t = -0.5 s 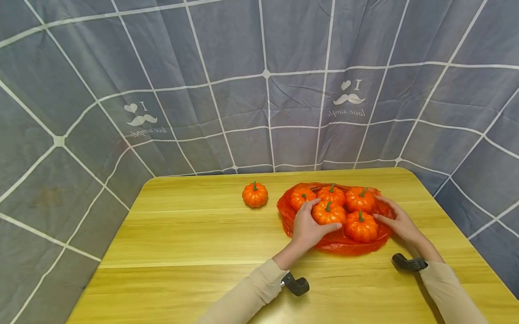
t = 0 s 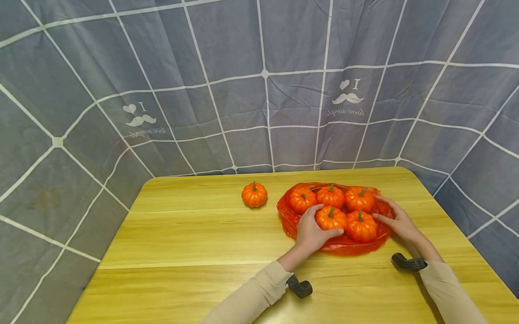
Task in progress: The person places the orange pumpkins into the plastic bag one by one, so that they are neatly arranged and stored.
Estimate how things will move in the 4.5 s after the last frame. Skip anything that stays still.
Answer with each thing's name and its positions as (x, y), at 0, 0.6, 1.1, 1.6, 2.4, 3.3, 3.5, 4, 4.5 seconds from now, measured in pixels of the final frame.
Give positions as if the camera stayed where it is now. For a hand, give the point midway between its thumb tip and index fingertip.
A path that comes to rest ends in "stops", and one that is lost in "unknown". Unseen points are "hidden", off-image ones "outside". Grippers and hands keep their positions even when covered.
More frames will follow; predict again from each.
left hand: (331, 217) (330, 222) (325, 224) (327, 225) (325, 223) (315, 214) (309, 212) (284, 208) (264, 207)

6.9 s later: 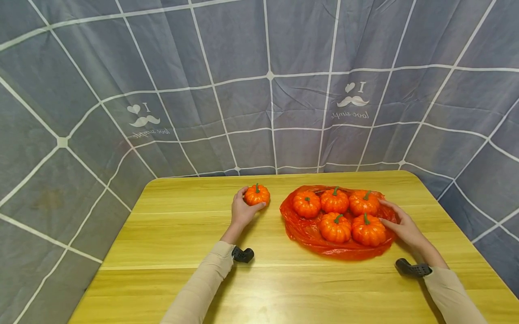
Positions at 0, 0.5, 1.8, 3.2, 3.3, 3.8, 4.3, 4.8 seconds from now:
small orange pumpkin: (257, 196) (257, 196) (270, 201) (308, 222) (308, 222) (309, 224) stops
left hand: (253, 195) (254, 195) (267, 200) (306, 221) (306, 221) (306, 222) stops

